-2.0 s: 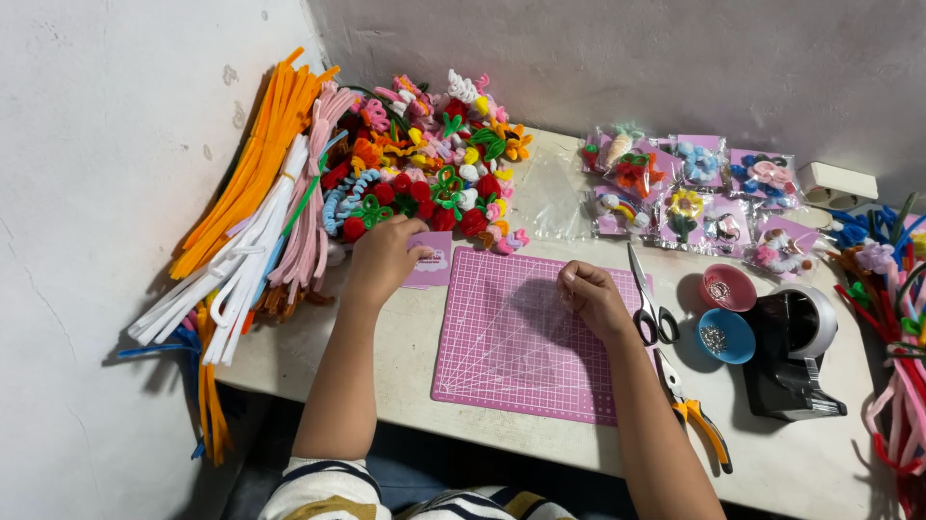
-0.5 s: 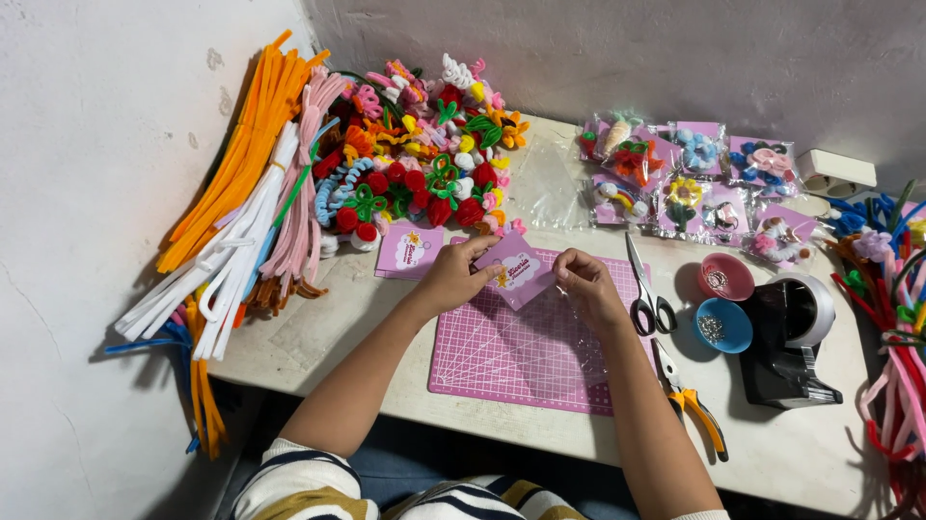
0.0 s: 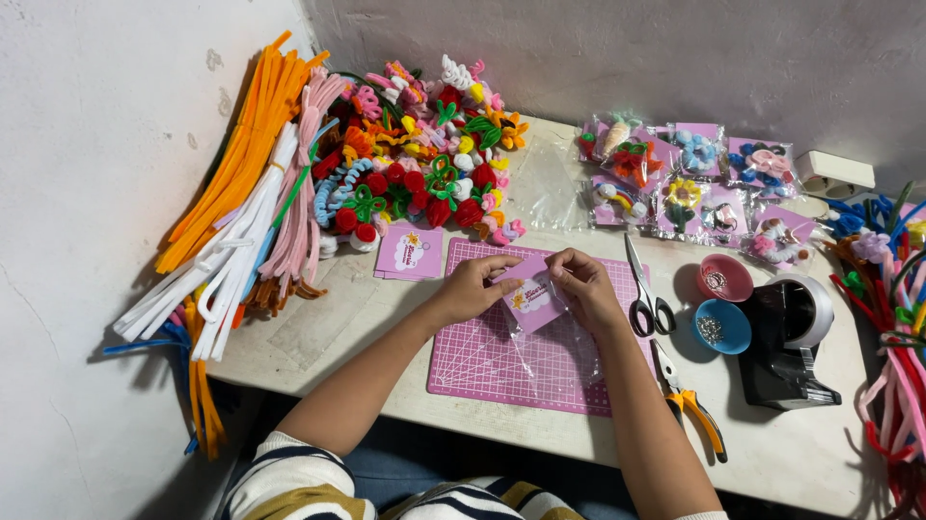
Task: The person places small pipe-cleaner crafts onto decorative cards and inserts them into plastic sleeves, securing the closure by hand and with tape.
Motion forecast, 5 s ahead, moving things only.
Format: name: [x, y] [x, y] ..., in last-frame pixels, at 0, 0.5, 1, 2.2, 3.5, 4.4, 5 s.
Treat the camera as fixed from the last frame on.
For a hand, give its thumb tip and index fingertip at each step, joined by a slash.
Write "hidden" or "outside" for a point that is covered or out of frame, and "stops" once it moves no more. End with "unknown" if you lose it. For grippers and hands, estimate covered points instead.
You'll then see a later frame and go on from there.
pink printed card: [531, 293] [527, 289] [521, 294] [522, 299] [523, 300] [547, 308] [555, 300]
clear plastic sleeve: [553, 339] [536, 321] [527, 324] [529, 325] [531, 326] [552, 327] [555, 323]
pipe-cleaner cherries with green leaves: [404, 191] [404, 191] [404, 191] [404, 191] [437, 166] [526, 261] [522, 270]
left hand: [518, 285]/[525, 262] [521, 279]/[527, 253] [513, 275]/[525, 261] [391, 168]/[393, 160] [454, 179]/[446, 163] [519, 254]/[525, 246] [525, 263]/[534, 255]
right hand: [545, 265]/[550, 267] [541, 274]/[538, 247] [527, 283]/[521, 253] [530, 290]/[526, 264] [531, 285]/[529, 262] [552, 280]/[550, 269] [560, 273]/[558, 260]

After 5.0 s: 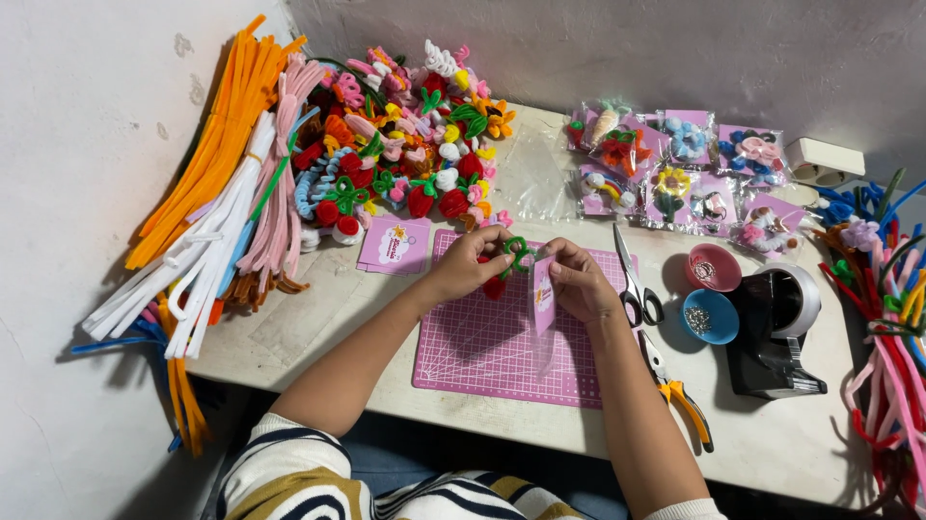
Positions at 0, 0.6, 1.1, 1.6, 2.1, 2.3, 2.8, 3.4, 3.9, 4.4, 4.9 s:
clear plastic sleeve: [543, 318] [544, 306] [538, 306] stops
red pipe-cleaner strawberry: [421, 198] [421, 198] [421, 198] [421, 198] [408, 183] [368, 165] [421, 227] [454, 239] stops
left hand: [511, 258]/[520, 249] [427, 205]/[446, 196] [397, 197]/[396, 157] [408, 175]/[387, 135] [414, 191]/[415, 163] [375, 167]/[369, 136] [414, 180]/[424, 163] [392, 149]/[403, 139] [382, 141]/[384, 124] [383, 155]/[400, 146] [399, 181]/[406, 171]

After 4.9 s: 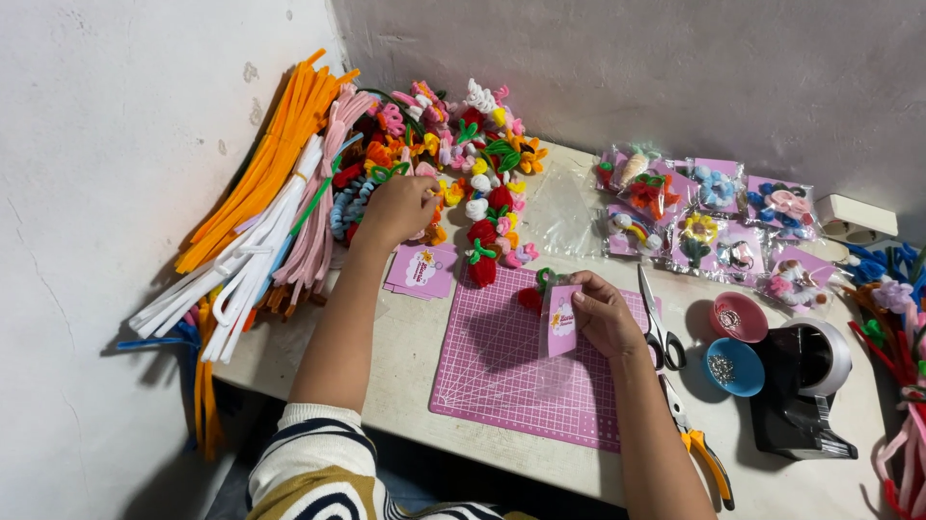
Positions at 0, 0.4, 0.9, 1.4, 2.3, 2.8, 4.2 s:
pink printed card: [561, 319] [577, 335] [577, 353] [587, 339] [566, 310] [540, 320] [538, 320]
clear plastic sleeve: [558, 339] [580, 362] [586, 382] [593, 368] [559, 330] [536, 334] [533, 336]
pipe-cleaner cherries with green leaves: [538, 292] [550, 295] [548, 305] [534, 280] [450, 189] [498, 211] [538, 243]
left hand: [435, 206]/[441, 197] [541, 305]/[577, 268] [541, 325]/[563, 295] [544, 278]/[547, 275] [444, 175]/[442, 149] [504, 209]/[511, 172] [539, 244]/[557, 218]
right hand: [574, 295]/[574, 282] [580, 312]/[577, 303] [575, 334]/[574, 323] [588, 314]/[587, 303] [577, 290]/[576, 280] [551, 302]/[553, 285] [548, 297]/[550, 286]

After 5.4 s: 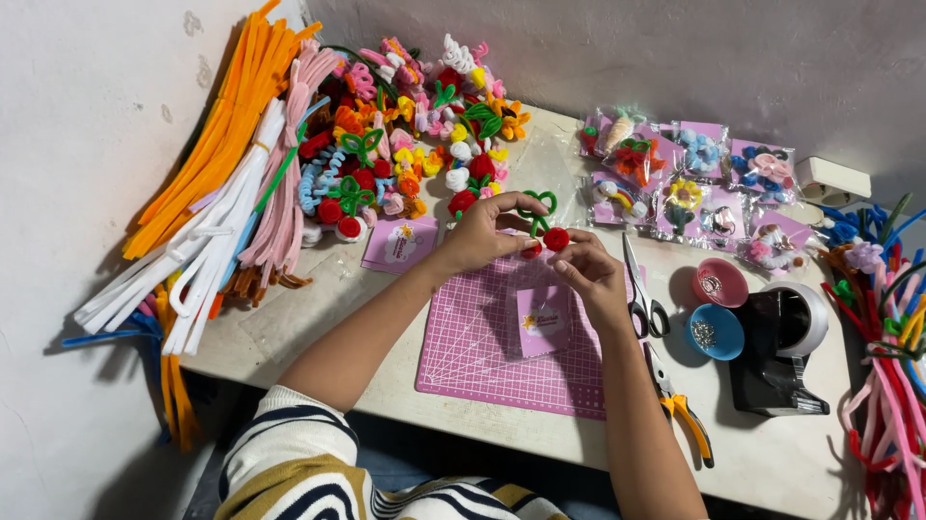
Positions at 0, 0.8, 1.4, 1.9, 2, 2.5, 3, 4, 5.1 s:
pink printed card: [544, 321] [549, 318] [543, 316] [540, 320] [548, 321] [558, 312] [556, 311] [549, 267] [553, 279]
clear plastic sleeve: [540, 309] [546, 307] [538, 307] [537, 310] [543, 311] [554, 305] [552, 304] [542, 279] [549, 283]
pipe-cleaner cherries with green leaves: [540, 227] [541, 234] [539, 227] [539, 239] [542, 243] [545, 247] [550, 250] [540, 229] [555, 257]
left hand: [538, 244]/[547, 209] [534, 233]/[543, 214] [532, 249]/[547, 211] [530, 251]/[548, 222] [531, 253]/[550, 229] [535, 262]/[550, 230] [545, 260]/[558, 234] [527, 222]/[536, 211] [537, 244]/[537, 250]
right hand: [552, 263]/[553, 260] [556, 255]/[562, 251] [559, 261]/[565, 261] [553, 265]/[560, 265] [554, 264]/[562, 263] [561, 258]/[573, 235] [568, 252]/[576, 231] [555, 275]/[569, 231] [550, 266]/[565, 229]

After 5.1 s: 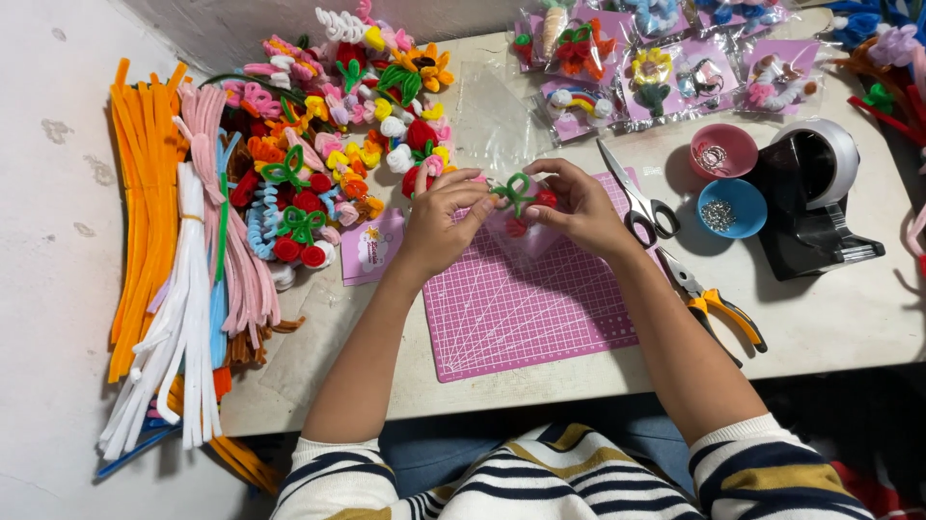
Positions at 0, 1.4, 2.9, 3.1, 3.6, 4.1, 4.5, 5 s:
pink printed card: [528, 225] [520, 230] [516, 235] [514, 234] [497, 233] [511, 211] [509, 223] [508, 226]
clear plastic sleeve: [525, 231] [517, 235] [513, 239] [511, 238] [494, 238] [510, 212] [508, 223] [507, 226]
pipe-cleaner cherries with green leaves: [522, 202] [513, 211] [513, 219] [509, 218] [493, 224] [505, 198] [502, 211] [504, 215]
left hand: [495, 198]/[501, 202] [473, 224]/[489, 190] [481, 213]/[489, 207] [482, 217]/[491, 201] [482, 193]/[482, 175] [497, 204]/[481, 176] [487, 207]/[486, 183] [482, 207]/[478, 180]
right hand: [520, 213]/[522, 167] [518, 225]/[515, 181] [519, 218]/[512, 176] [518, 217]/[515, 175] [512, 221]/[503, 186] [523, 197]/[528, 175] [527, 193]/[525, 178] [525, 194]/[520, 184]

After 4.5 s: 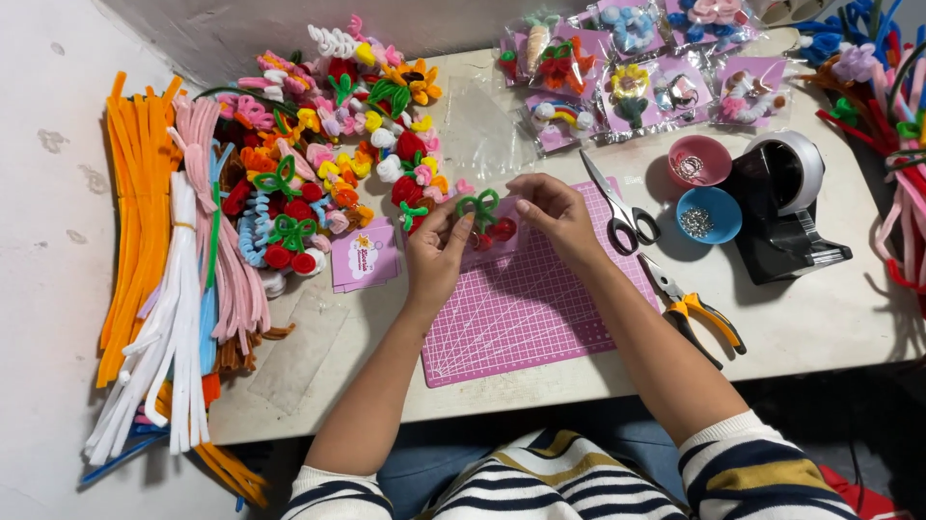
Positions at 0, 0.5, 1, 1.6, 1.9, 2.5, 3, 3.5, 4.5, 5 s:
pink printed card: [493, 231] [493, 234] [494, 237] [490, 259] [493, 255] [500, 249] [499, 253] [499, 256] [499, 255] [494, 225]
clear plastic sleeve: [492, 231] [491, 234] [493, 237] [488, 263] [491, 260] [497, 252] [497, 256] [496, 257] [497, 255] [494, 225]
pipe-cleaner cherries with green leaves: [486, 220] [488, 223] [491, 225] [487, 257] [491, 254] [497, 247] [497, 252] [498, 254] [499, 254] [494, 225]
left hand: [471, 216]/[470, 193] [467, 216]/[463, 189] [470, 217]/[459, 189] [474, 230]/[456, 226] [481, 237]/[464, 196] [491, 223]/[477, 163] [488, 221]/[478, 171] [487, 244]/[485, 224] [485, 226]/[484, 198] [488, 202]/[476, 172]
right hand: [511, 202]/[508, 188] [508, 203]/[504, 194] [512, 198]/[510, 194] [495, 224]/[491, 219] [492, 218]/[491, 214] [497, 205]/[496, 204] [496, 208]/[493, 207] [496, 211]/[495, 208] [496, 209]/[493, 206] [520, 189]/[516, 185]

